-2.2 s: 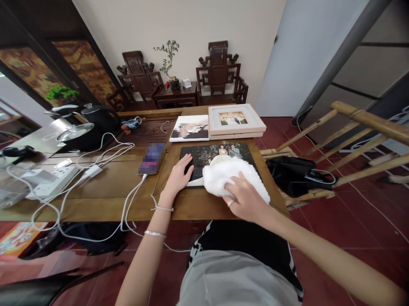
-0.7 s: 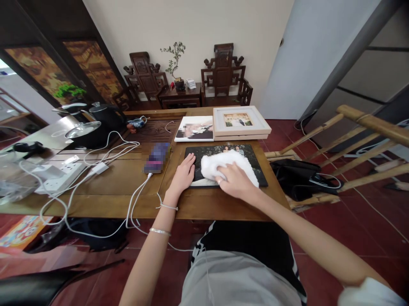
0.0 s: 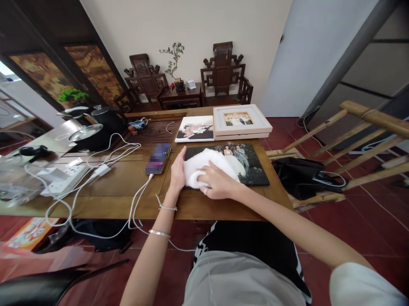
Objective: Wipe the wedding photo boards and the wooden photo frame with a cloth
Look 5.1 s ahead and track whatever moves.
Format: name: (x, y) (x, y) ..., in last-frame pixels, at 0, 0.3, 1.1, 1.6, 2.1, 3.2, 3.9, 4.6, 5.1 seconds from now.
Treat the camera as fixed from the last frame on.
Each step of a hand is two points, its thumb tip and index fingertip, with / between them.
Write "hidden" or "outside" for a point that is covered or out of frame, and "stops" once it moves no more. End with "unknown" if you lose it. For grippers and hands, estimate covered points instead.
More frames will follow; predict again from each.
white fluffy cloth: (210, 167) (235, 169) (213, 146) (253, 155) (253, 168) (246, 173) (227, 154) (219, 149) (223, 169)
left hand: (181, 156)/(187, 146) (197, 163)/(200, 156) (197, 166)/(200, 158) stops
right hand: (202, 186)/(199, 187) (231, 182)/(229, 185) (206, 146)/(203, 147) (247, 165)/(243, 166) (246, 180)/(244, 183) (237, 184)/(235, 187) (215, 159)/(214, 163) (208, 152)/(207, 155) (211, 182)/(208, 181)

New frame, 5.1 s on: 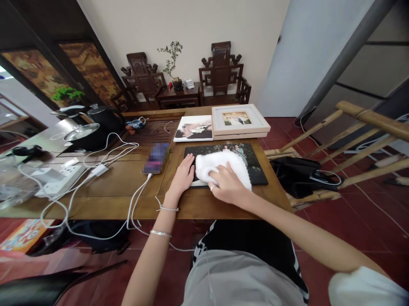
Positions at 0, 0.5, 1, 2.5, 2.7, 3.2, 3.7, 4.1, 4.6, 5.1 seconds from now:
white fluffy cloth: (222, 168) (224, 160) (209, 166) (249, 147) (255, 162) (248, 158) (245, 149) (255, 181) (226, 143) (235, 168)
left hand: (193, 165)/(197, 156) (194, 165)/(197, 157) (182, 156)/(186, 146) (197, 165)/(198, 157) stops
right hand: (210, 182)/(207, 181) (213, 168)/(212, 169) (200, 182)/(198, 183) (242, 150)/(241, 153) (248, 173)/(248, 177) (241, 165)/(241, 169) (237, 151)/(237, 157) (247, 195)/(246, 200) (218, 141)/(216, 145) (224, 177)/(223, 179)

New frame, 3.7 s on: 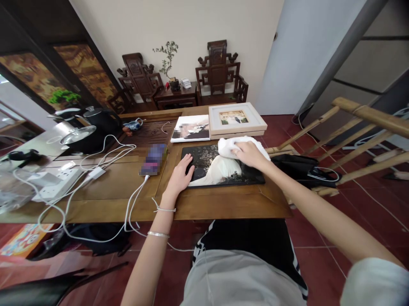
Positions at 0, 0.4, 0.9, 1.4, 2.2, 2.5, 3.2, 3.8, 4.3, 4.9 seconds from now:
white fluffy cloth: (242, 148) (251, 180) (223, 142) (232, 167) (212, 140) (219, 159) (212, 150) (230, 172) (211, 146) (241, 143)
right hand: (234, 150)/(234, 156) (244, 194)/(243, 200) (215, 141)/(213, 144) (221, 176)/(220, 179) (202, 140)/(200, 143) (206, 168)/(206, 171) (200, 154)/(199, 157) (226, 184)/(224, 185) (202, 145)/(200, 146) (232, 144)/(230, 146)

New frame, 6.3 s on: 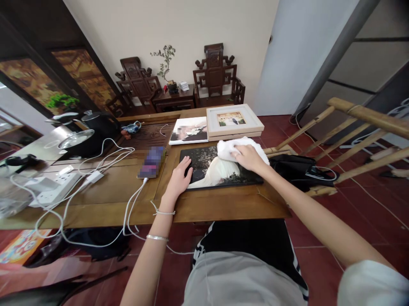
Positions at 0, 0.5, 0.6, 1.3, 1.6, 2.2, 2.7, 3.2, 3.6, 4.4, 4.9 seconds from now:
white fluffy cloth: (242, 150) (250, 176) (243, 165) (239, 172) (242, 179) (218, 145) (227, 174) (221, 157) (216, 147) (220, 159) (206, 172)
left hand: (191, 168)/(193, 160) (191, 168)/(193, 160) (191, 168)/(193, 160) (191, 168)/(193, 160) (191, 168)/(193, 160) (191, 168)/(193, 160) (191, 168)/(193, 160) (191, 168)/(193, 160) (191, 168)/(193, 160) (191, 167)/(193, 159) (177, 160)/(184, 152)
right hand: (233, 153)/(233, 158) (239, 182)/(238, 188) (233, 169)/(233, 174) (229, 179)/(227, 185) (231, 190)/(229, 196) (208, 144)/(208, 149) (218, 185)/(216, 187) (211, 160)/(211, 165) (206, 148)/(205, 151) (209, 163)/(208, 168) (194, 187)/(194, 188)

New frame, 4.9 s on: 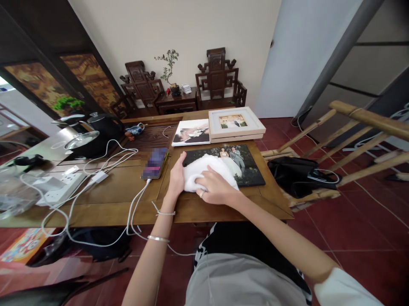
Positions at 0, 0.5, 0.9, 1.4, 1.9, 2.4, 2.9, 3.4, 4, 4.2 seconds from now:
white fluffy cloth: (209, 173) (251, 171) (212, 151) (235, 150) (260, 177) (244, 148) (253, 166) (255, 171) (239, 148) (244, 156)
left hand: (181, 161)/(187, 153) (196, 170)/(197, 162) stops
right hand: (198, 188)/(197, 189) (242, 176)/(241, 183) (200, 149)/(198, 151) (226, 149)/(223, 151) (250, 186)/(251, 193) (239, 150)/(239, 154) (244, 173)/(245, 178) (246, 177)/(246, 184) (234, 150)/(232, 153) (236, 163)/(236, 167)

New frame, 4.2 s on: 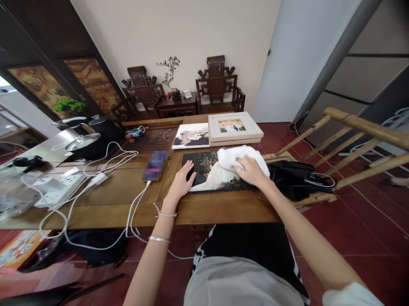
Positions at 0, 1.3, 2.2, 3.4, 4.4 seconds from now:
white fluffy cloth: (242, 160) (226, 174) (210, 163) (202, 154) (231, 174)
right hand: (235, 166)/(234, 170) (219, 184)/(218, 188) (198, 174)/(197, 175) (192, 153)/(191, 154) (212, 194)/(212, 193)

